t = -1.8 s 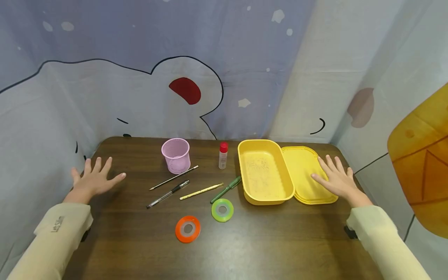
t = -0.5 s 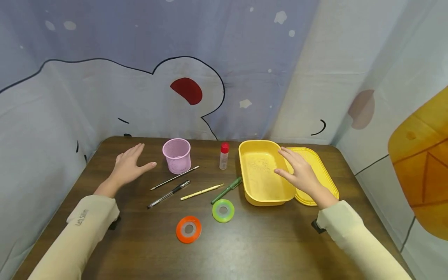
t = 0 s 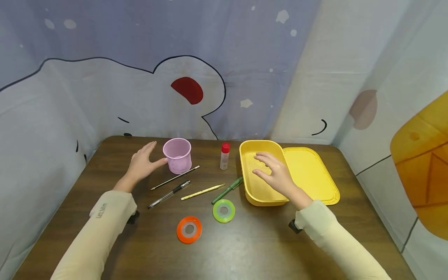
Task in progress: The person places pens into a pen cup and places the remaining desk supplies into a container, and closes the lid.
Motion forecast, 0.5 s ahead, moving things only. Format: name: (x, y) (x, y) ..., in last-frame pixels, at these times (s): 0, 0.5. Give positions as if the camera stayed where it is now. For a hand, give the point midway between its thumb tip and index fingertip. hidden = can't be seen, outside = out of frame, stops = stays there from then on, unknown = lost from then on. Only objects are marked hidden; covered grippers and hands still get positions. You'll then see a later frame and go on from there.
left hand: (161, 150) (170, 149)
right hand: (251, 164) (224, 168)

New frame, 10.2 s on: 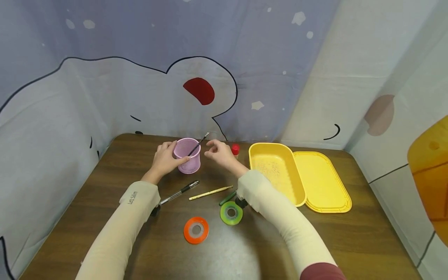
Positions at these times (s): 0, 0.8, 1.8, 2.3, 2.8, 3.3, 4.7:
clear pen with black grip: (178, 193) (178, 193) (178, 194) (179, 189) (180, 190) (180, 188) (202, 161)
right hand: (204, 149) (198, 169) (191, 186) (193, 186) (194, 185) (196, 183) (221, 155)

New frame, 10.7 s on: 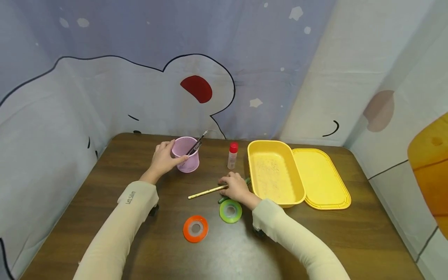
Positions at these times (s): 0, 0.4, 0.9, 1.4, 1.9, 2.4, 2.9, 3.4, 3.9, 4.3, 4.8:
yellow pencil: (209, 191) (210, 193) (209, 193) (206, 191) (206, 178) (208, 163) (205, 152) (203, 149) (203, 149) (200, 147) (196, 148)
right hand: (217, 187) (219, 189) (220, 190) (217, 187) (218, 176) (220, 164) (216, 153) (212, 149) (210, 147) (207, 140) (204, 137)

